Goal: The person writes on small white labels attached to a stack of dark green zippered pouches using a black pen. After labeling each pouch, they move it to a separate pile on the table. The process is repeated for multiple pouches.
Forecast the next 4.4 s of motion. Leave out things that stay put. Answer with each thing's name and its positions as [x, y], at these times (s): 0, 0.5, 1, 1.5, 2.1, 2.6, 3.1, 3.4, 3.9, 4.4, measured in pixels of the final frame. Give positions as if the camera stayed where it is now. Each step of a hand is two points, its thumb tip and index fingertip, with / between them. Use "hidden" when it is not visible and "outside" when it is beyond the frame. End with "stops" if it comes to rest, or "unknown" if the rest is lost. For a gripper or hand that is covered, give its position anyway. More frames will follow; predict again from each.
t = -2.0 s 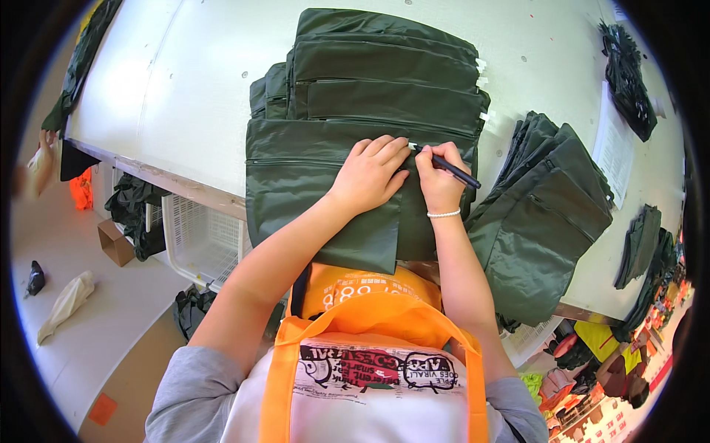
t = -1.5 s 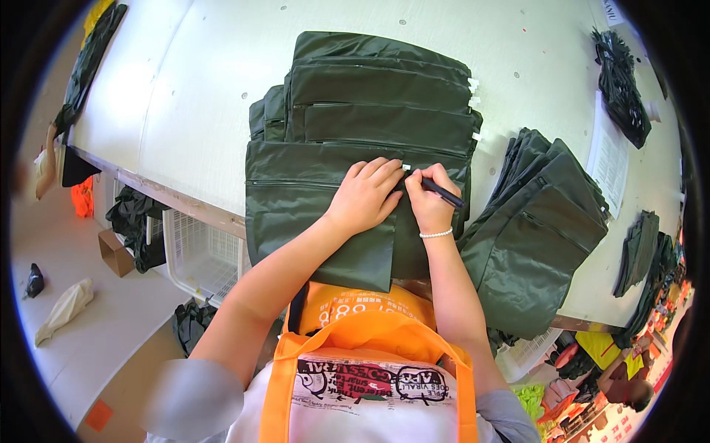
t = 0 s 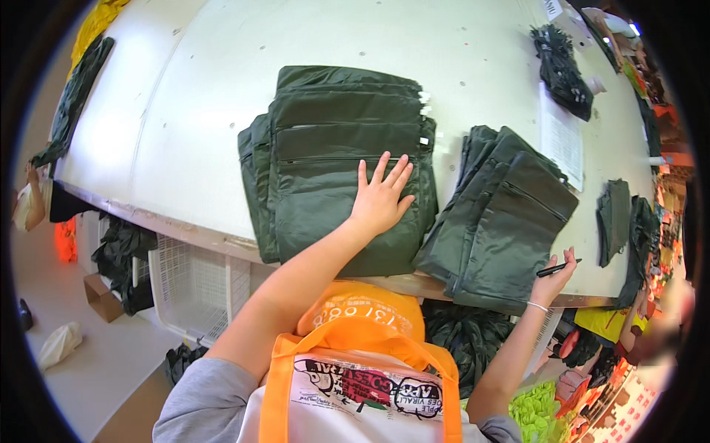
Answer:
black pen: [557, 268] [427, 178] [404, 181] [400, 181] [367, 224] [572, 263] [469, 189] [419, 165] [407, 171] [419, 175]
dark green zippered pouch: [346, 199] [302, 216] [300, 217] [301, 216] [301, 214] [510, 236] [510, 245] stops
dark green zippered pouch: [347, 113] [347, 113] [347, 113] [347, 113] [347, 113] [348, 172] [309, 213] stops
left hand: [410, 198]/[408, 165] [366, 189]/[365, 167] [363, 182]/[367, 168] [365, 182]/[367, 167] [345, 160]/[348, 155] [414, 161]/[409, 130] [372, 204]/[367, 172] [372, 174]/[375, 155] [369, 170]/[375, 157] [369, 168]/[374, 156]
right hand: [557, 254]/[567, 250] [406, 165]/[405, 160] [379, 169]/[384, 171] [378, 169]/[384, 171] [368, 207]/[372, 189] [570, 246]/[577, 245] [451, 172]/[447, 161] [391, 153]/[396, 156] [386, 156]/[392, 160] [393, 159]/[397, 158]

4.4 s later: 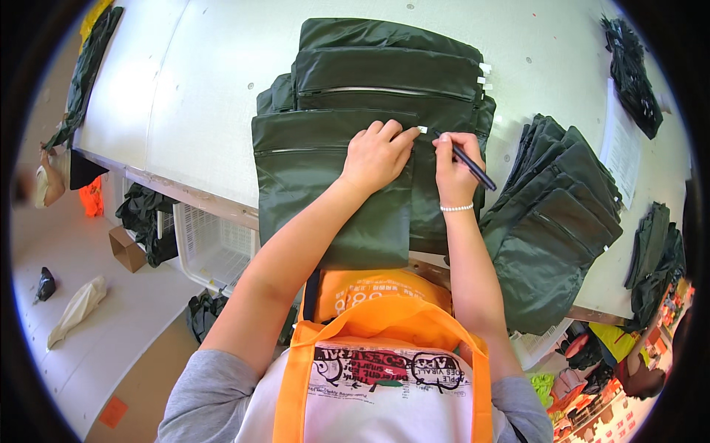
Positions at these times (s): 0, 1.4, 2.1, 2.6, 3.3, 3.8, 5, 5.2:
black pen: [467, 162] [580, 263] [577, 231] [458, 167] [450, 168] [449, 170] [577, 247] [492, 176]
dark green zippered pouch: [334, 186] [549, 240] [557, 239] [557, 239] [557, 239] [557, 239] hidden hidden
dark green zippered pouch: [390, 99] [390, 99] [332, 199] [327, 210] [329, 207] [330, 207] [553, 253] [553, 253]
dark green zippered pouch: hidden hidden [384, 115] [384, 115] [384, 115] [384, 115] [336, 186] [333, 195]
left hand: [408, 144]/[416, 130] [519, 233]/[494, 186] [399, 173]/[395, 135] [402, 167]/[413, 148] [401, 167]/[411, 148] [401, 167]/[409, 149] [410, 183]/[407, 143] [407, 186]/[406, 151]
right hand: [438, 137]/[442, 137] [575, 247]/[583, 256] [572, 183]/[576, 161] [430, 147]/[436, 152] [426, 148]/[432, 154] [428, 151]/[433, 155] [575, 212]/[577, 192] [475, 158]/[469, 151]

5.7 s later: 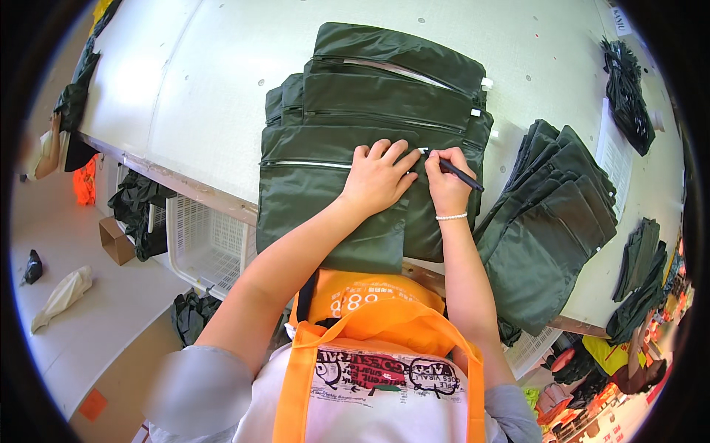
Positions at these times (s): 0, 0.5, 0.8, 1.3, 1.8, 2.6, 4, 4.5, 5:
black pen: [455, 171] [452, 174] [408, 213] [591, 302] [521, 210] [451, 166] [594, 278] [522, 218] [457, 169]
dark green zippered pouch: [332, 197] [332, 197] [333, 194] [532, 242] [537, 264] [537, 264] hidden hidden hidden
dark green zippered pouch: [388, 117] [388, 117] [388, 117] [378, 164] [359, 176] [334, 193] [536, 247] [537, 257] [537, 257]
dark green zippered pouch: hidden hidden hidden hidden [430, 215] [430, 215] [374, 185] [335, 193] [335, 193]
left hand: [412, 176]/[417, 152] [411, 175]/[417, 152] [400, 160]/[400, 141] [453, 139]/[452, 106] unknown
right hand: [432, 152]/[436, 157] [432, 154]/[437, 160] [413, 188]/[421, 179] [591, 275]/[598, 281] [510, 186]/[507, 171] [430, 149]/[435, 153] [600, 260]/[603, 259] [514, 170]/[514, 155] [433, 148]/[439, 156]

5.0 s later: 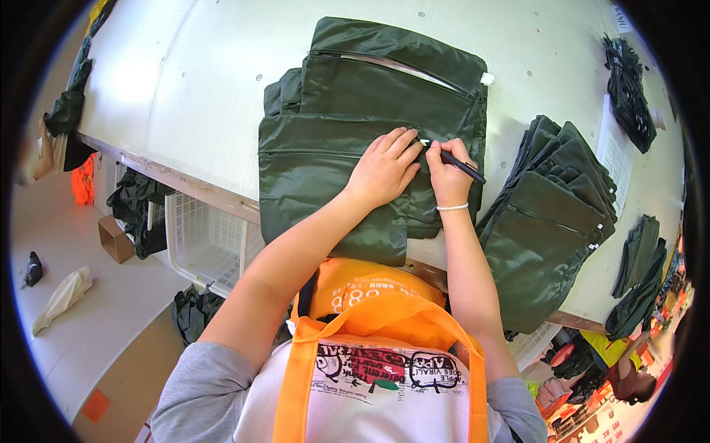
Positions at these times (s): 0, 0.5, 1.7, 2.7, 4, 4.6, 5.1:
black pen: [457, 164] [453, 163] [566, 247] [455, 139] [420, 205] [479, 256] [564, 257]
dark green zippered pouch: [334, 188] [333, 189] [535, 240] [545, 251] [545, 251] [545, 251] hidden
dark green zippered pouch: [394, 105] [394, 105] [360, 132] [323, 168] [321, 173] [399, 160] [534, 230]
dark green zippered pouch: hidden hidden [413, 111] [413, 111] [413, 111] [390, 134] [374, 150]
left hand: [415, 166]/[420, 144] [414, 166]/[419, 144] [417, 164]/[419, 128] [403, 139]/[414, 119] [399, 117]/[403, 87] [307, 102]/[292, 77] [421, 165]/[424, 128]
right hand: [433, 143]/[439, 151] [429, 143]/[436, 152] [572, 238]/[578, 243] [431, 119]/[437, 126] [417, 171]/[430, 170] [490, 207]/[498, 218] [572, 253]/[573, 251]

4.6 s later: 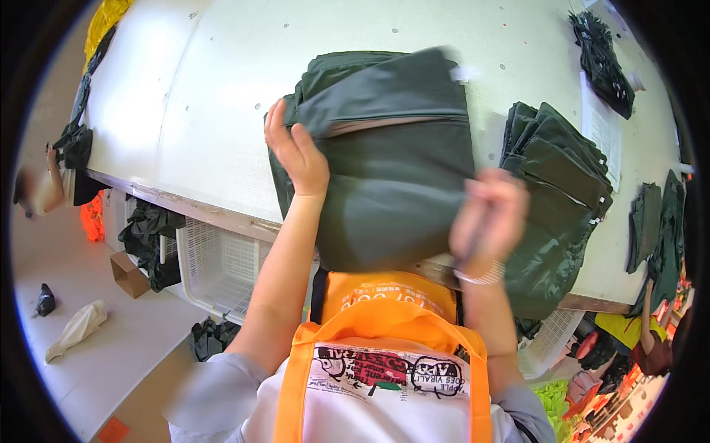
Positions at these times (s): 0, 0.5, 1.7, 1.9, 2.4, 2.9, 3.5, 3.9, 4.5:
black pen: [475, 238] [569, 238] [450, 144] [449, 145] [418, 158] [601, 253] [559, 228] [461, 143] [455, 148]
dark green zippered pouch: [386, 161] [534, 217] [540, 218] [540, 218] [540, 218] hidden hidden hidden hidden
dark green zippered pouch: [380, 144] [368, 162] [340, 190] [340, 189] [336, 190] [536, 204] [537, 221] stops
dark green zippered pouch: hidden hidden [385, 102] [385, 102] [385, 102] [377, 138] [343, 185] stops
left hand: [300, 121]/[286, 102] [414, 169]/[411, 134] [408, 148]/[411, 129] [408, 148]/[411, 128] [384, 120]/[383, 109] [431, 120]/[418, 85] [399, 163]/[394, 140] [418, 149]/[422, 129] [415, 149]/[420, 130]
right hand: [477, 191]/[486, 199] [576, 232]/[576, 230] [426, 128]/[432, 133] [424, 130]/[431, 135] [414, 139]/[425, 127] [601, 229]/[604, 239] [551, 176]/[546, 162] [436, 129]/[440, 128] [432, 132]/[437, 135]

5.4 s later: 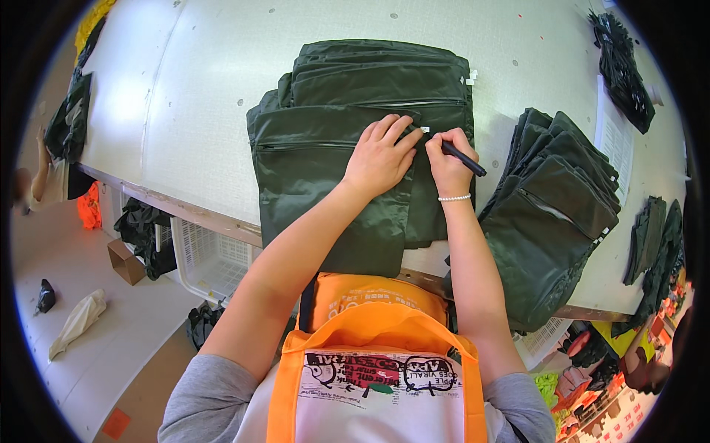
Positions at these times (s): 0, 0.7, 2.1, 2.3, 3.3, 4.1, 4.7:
black pen: [458, 155] [404, 193] [455, 139] [451, 144] [413, 162] [580, 265] [484, 164]
dark green zippered pouch: hidden [335, 188] [538, 256] [538, 256] [538, 256] hidden hidden
dark green zippered pouch: [385, 97] [385, 97] [330, 189] [330, 191] [328, 190] [532, 241] [537, 257]
dark green zippered pouch: hidden hidden [385, 99] [385, 99] [385, 99] [371, 160] [345, 183]
right hand: [435, 135]/[439, 141] [411, 182]/[409, 169] [425, 124]/[430, 124] [425, 127]/[430, 131] [416, 137]/[420, 129] [581, 256]/[587, 257] [460, 142]/[464, 138]

